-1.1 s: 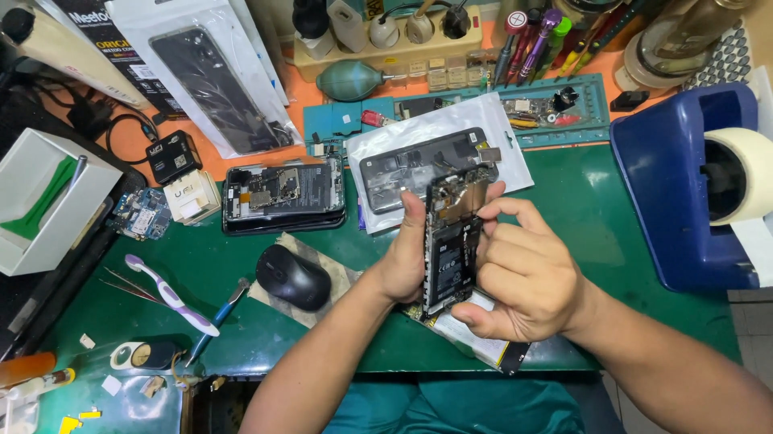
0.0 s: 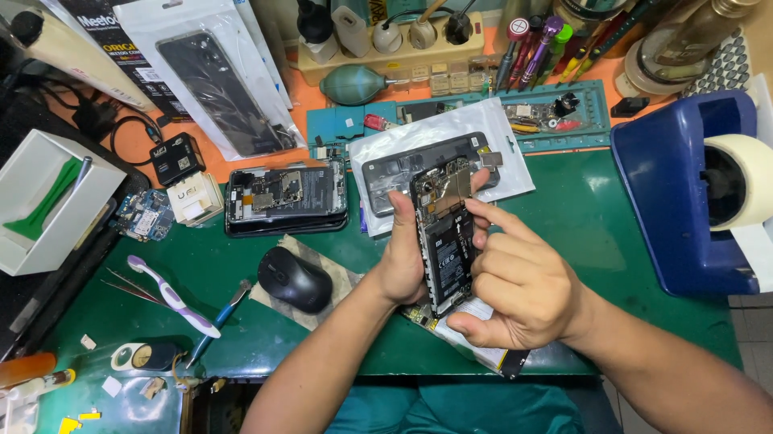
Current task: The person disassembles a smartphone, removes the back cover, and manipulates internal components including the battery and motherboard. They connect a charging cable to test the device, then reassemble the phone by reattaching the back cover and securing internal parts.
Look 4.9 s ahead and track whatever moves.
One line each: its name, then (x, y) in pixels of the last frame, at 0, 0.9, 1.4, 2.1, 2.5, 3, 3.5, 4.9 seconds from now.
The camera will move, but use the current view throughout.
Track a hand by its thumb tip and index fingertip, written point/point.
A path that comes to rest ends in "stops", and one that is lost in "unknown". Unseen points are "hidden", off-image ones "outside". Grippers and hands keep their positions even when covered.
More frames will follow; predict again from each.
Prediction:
opened smartphone with black battery: (444, 237) (457, 246) (438, 236) (439, 239) (334, 188) (342, 193) (369, 213) (465, 123)
black flex cable with small circuit board: hidden hidden hidden (501, 322) (501, 322) (463, 261) (446, 196) (440, 183)
left hand: (391, 193)/(485, 178) (417, 208)/(495, 190) (381, 186)/(485, 176) (384, 189)/(478, 167) (241, 170)/(329, 104) (256, 177)/(346, 108) (284, 187)/(401, 130) (429, 199)/(397, 125)
right hand: (453, 326)/(494, 299) (460, 328)/(490, 296) (462, 321)/(486, 294) (483, 268)/(490, 265) (535, 299)/(515, 276) (504, 240)/(506, 234) (463, 195)/(466, 178) (499, 163)/(507, 134)

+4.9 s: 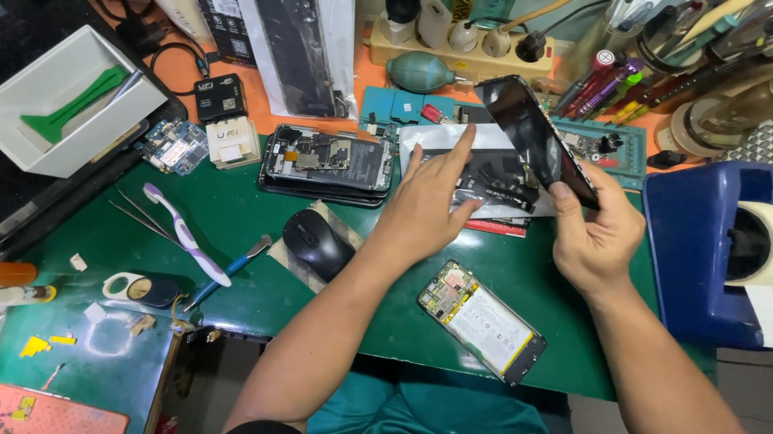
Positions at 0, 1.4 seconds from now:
opened smartphone with black battery: (537, 141) (467, 182)
left hand: (480, 205)/(472, 127) (517, 297)/(510, 302)
right hand: (561, 186)/(574, 161) (512, 210)/(495, 189)

